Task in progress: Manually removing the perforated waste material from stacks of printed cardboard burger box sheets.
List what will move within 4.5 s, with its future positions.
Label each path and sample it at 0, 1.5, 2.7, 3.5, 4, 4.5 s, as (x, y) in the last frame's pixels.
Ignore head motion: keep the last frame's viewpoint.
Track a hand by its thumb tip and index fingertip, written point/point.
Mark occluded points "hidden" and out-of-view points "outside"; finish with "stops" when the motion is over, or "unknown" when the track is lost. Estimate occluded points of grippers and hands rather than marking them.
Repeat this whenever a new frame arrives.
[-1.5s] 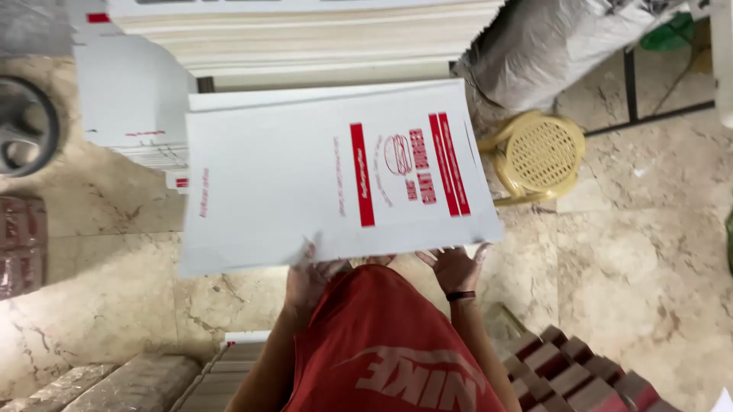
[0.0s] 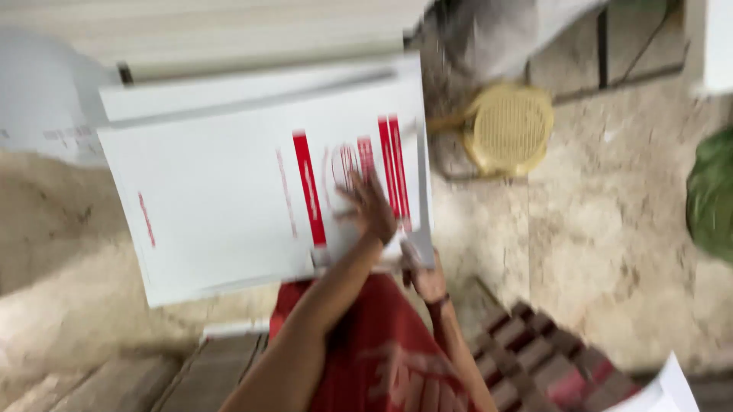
batch of printed burger box sheets: (269, 189) (274, 177) (279, 183) (295, 168) (307, 157) (302, 161)
left hand: (392, 213)/(373, 162) (366, 174)/(386, 142) (298, 241)/(318, 226) (290, 250)/(335, 245) (307, 240)/(341, 237) (285, 228)/(327, 219)
right hand: (408, 236)/(401, 271) (426, 95)/(431, 94) (412, 274)/(407, 269) (329, 246)/(326, 256) (331, 248)/(331, 253) (327, 242)/(333, 245)

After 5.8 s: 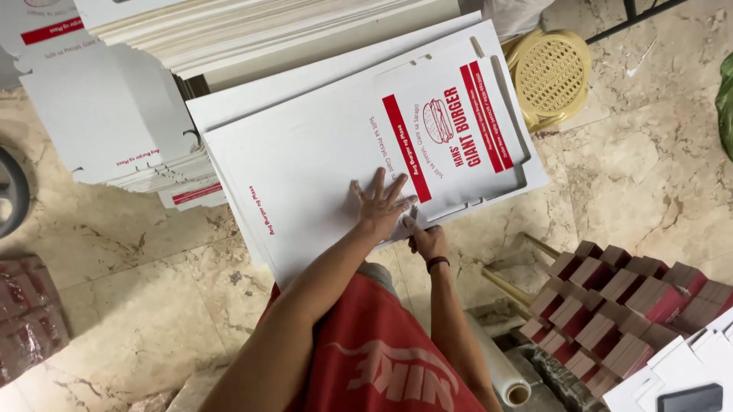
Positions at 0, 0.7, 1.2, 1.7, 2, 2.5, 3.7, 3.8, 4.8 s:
batch of printed burger box sheets: (372, 154) (376, 151) (385, 155) (384, 159) (367, 173) (367, 170) (378, 166) (376, 171) (482, 325)
left hand: (378, 225)/(412, 198) (388, 229)/(417, 197) (391, 215)/(417, 193) (398, 219)/(411, 204) (296, 252)/(324, 227) (283, 269)/(314, 226) (284, 240)/(311, 192) (285, 190)/(287, 148) (395, 173)/(351, 108)
right hand: (409, 221)/(408, 242) (404, 221)/(405, 242) (415, 230)/(408, 237) (423, 242)/(417, 240) (380, 268)/(374, 264) (303, 276)/(297, 297) (282, 288)/(283, 286) (289, 282)/(291, 288) outside

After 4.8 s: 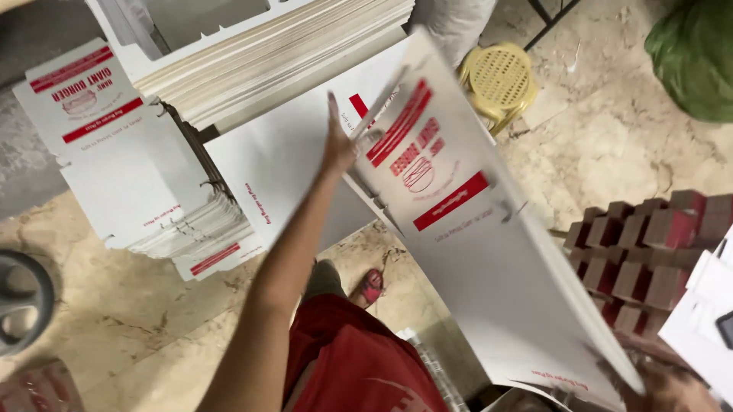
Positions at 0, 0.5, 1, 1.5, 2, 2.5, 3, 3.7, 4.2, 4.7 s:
batch of printed burger box sheets: (487, 240) (444, 232) (343, 163) (348, 168) (347, 158) (343, 158) (346, 152) (358, 158) (360, 143) (357, 159)
left hand: (375, 136)/(328, 96) (238, 191)/(257, 153) (231, 168)/(224, 168) (267, 228)/(259, 231) (420, 156)/(400, 132) (469, 140)/(463, 115) (464, 148)/(463, 114) (465, 154)/(472, 119) (464, 144)/(470, 112) (429, 160)/(427, 141)
right hand: (595, 358)/(598, 339) outside/(717, 253) (439, 77)/(442, 75) (485, 167)/(490, 178) (474, 141)/(491, 149) (478, 157)/(501, 159) (478, 152)/(498, 164) (487, 154)/(482, 166) (488, 139)/(492, 161) (501, 157)/(487, 179)

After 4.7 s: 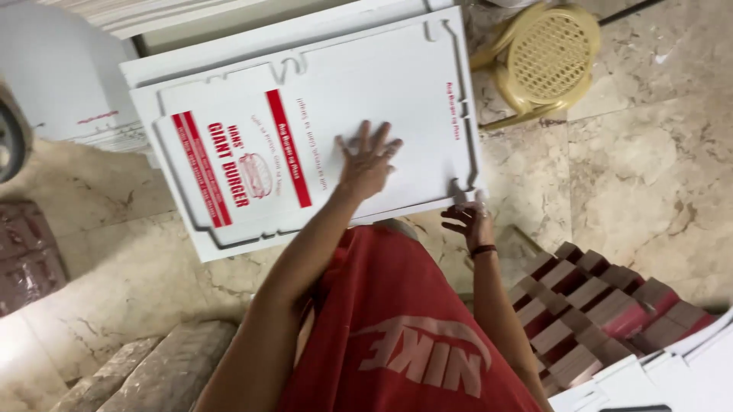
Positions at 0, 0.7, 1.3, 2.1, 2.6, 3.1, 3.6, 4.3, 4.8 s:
batch of printed burger box sheets: (312, 137) (336, 144) (339, 135) (325, 138) (322, 145) (323, 149) (333, 137) (340, 136) (334, 123)
white cardboard waste borders: hidden hidden hidden hidden hidden hidden (343, 222) (347, 219) (302, 240)
left hand: (391, 167)/(399, 142) (318, 211)/(329, 156) (310, 195)/(333, 151) (183, 207)/(160, 207) (194, 215)/(182, 215) (198, 211)/(183, 210) (176, 202)/(158, 202) (195, 202)/(190, 204) (43, 190)/(39, 210)
right hand: (477, 188)/(454, 203) (348, 213)/(345, 208) (341, 208)/(332, 225) (476, 190)/(483, 194) (466, 123)/(477, 113) (472, 105)/(482, 104) (485, 97)/(488, 96) (478, 98)/(481, 94) (523, 55)/(523, 75)

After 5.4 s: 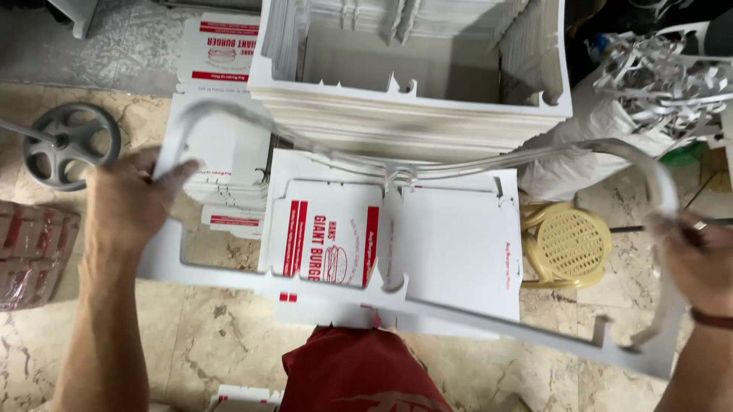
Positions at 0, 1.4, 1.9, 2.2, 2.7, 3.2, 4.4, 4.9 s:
batch of printed burger box sheets: (395, 240) (395, 240) (395, 240) (395, 240) (378, 253) (359, 284) (380, 234) (194, 172)
white cardboard waste borders: (395, 302) (402, 111) (403, 115) (401, 96) stops
left hand: (193, 165)/(177, 179) (281, 108)/(294, 94) (290, 108)/(297, 91) (281, 126)/(259, 85) (299, 252)/(266, 232) (255, 276)/(253, 277) (190, 220)/(184, 222) outside
right hand: (652, 210)/(655, 242) (488, 137)/(494, 118) (496, 135)/(498, 125) (516, 157)/(527, 139) (483, 258)/(503, 251) (483, 255)/(485, 260) (518, 335)/(510, 311) (284, 269)/(289, 257)

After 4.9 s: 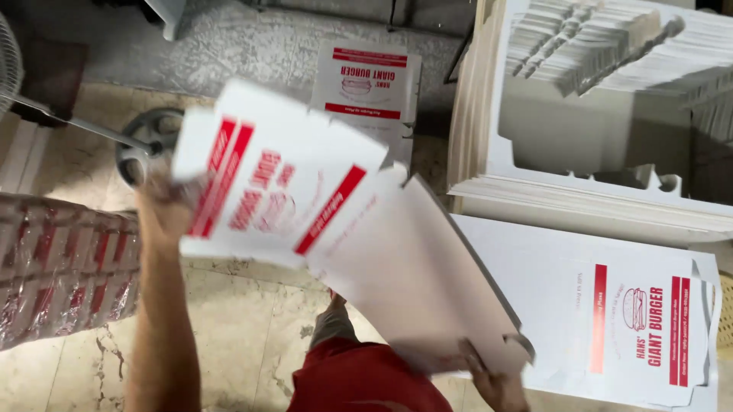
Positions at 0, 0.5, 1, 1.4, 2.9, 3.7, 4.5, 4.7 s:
batch of printed burger box sheets: (361, 235) (344, 99) (365, 139) (358, 131) (353, 139) stops
batch of printed burger box sheets: (590, 309) (590, 309) (590, 309) (590, 309) (590, 309) (590, 309) (559, 301) (553, 302)
left hand: (214, 192)/(192, 170) (300, 29)/outside (302, 194)/(283, 182) (305, 140)/(289, 134) (317, 185)/(309, 170) (449, 361)/(437, 327) (456, 358)/(442, 331) (448, 352)/(433, 329)
right hand: (472, 358)/(472, 342) (368, 220)/(372, 221) (364, 227)/(360, 237) (379, 174)/(406, 181) (395, 280)/(395, 293) outside (725, 391)/(732, 390) outside/(732, 388)

